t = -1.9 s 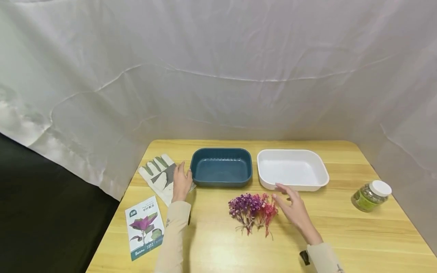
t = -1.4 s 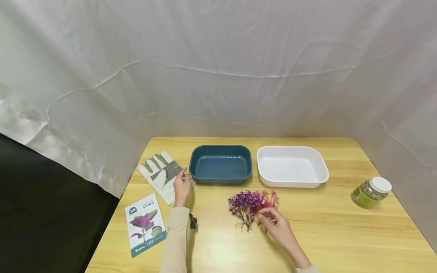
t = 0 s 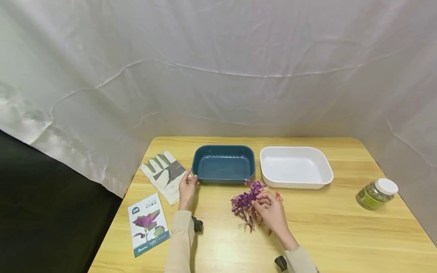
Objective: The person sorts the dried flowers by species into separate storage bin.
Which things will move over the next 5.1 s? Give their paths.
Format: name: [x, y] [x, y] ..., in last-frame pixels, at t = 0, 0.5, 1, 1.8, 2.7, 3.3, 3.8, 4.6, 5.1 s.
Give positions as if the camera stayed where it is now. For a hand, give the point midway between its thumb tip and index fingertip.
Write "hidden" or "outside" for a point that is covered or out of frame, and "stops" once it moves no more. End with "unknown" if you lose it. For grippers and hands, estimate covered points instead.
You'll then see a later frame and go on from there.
purple dried flower sprig: [256, 189] [244, 168] [236, 157] [222, 166] stops
purple dried flower sprig: [247, 200] [247, 200] [247, 200] [247, 200] [247, 200] [248, 199] [248, 196] [245, 169] [242, 158]
right hand: [255, 201] [247, 177] [241, 167] [245, 174] [250, 209] [249, 213] [250, 208] [245, 179] [244, 166]

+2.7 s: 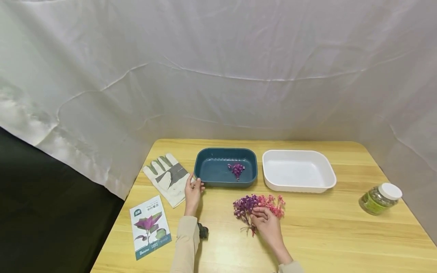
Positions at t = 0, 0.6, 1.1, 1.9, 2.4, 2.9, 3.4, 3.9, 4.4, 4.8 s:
purple dried flower sprig: [249, 202] [250, 202] [251, 199] [247, 172] [245, 161] [235, 168] stops
right hand: [253, 213] [252, 216] [252, 211] [248, 182] [246, 169] [245, 173] [244, 216] [248, 222] [247, 216] [246, 213]

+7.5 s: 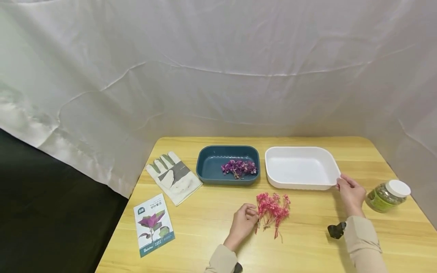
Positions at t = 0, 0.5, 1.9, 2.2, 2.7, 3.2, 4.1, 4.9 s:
pink dried flower sprig: [262, 202] [262, 202] [256, 198] [256, 197] [255, 199] [254, 199] [260, 195] [262, 196]

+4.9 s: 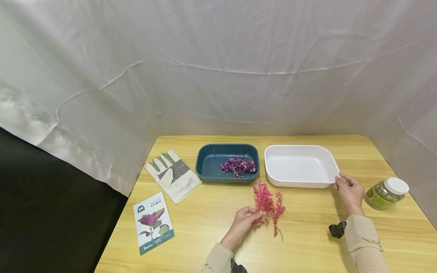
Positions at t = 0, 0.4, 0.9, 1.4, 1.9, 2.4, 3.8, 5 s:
pink dried flower sprig: [261, 194] [262, 194] [260, 193] [256, 186] [262, 171] [277, 154] [279, 162] [279, 162]
left hand: [262, 212] [262, 215] [261, 213] [260, 205] [266, 187] [280, 168] [260, 201] [259, 217]

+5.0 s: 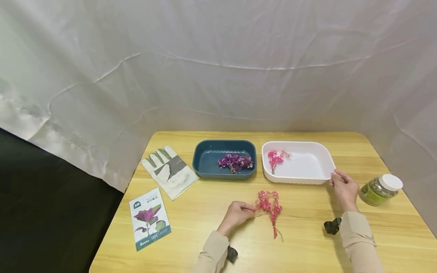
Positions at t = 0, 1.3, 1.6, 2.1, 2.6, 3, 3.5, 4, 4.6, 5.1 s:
pink dried flower sprig: [264, 201] [260, 181] [269, 167] [274, 156] [281, 159] [285, 160] stops
pink dried flower sprig: [274, 210] [274, 210] [274, 210] [274, 210] [274, 210] [274, 210] [274, 210] [272, 209] [271, 199] [275, 193]
left hand: [256, 214] [259, 196] [266, 182] [272, 166] [272, 166] [269, 182] [272, 207] [272, 227] [273, 216] [273, 206]

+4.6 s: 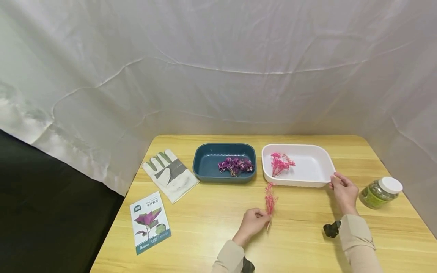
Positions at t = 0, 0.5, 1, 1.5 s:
pink dried flower sprig: [270, 202] [274, 196] [274, 187] [277, 166]
left hand: [272, 218] [273, 208] [272, 199] [275, 176]

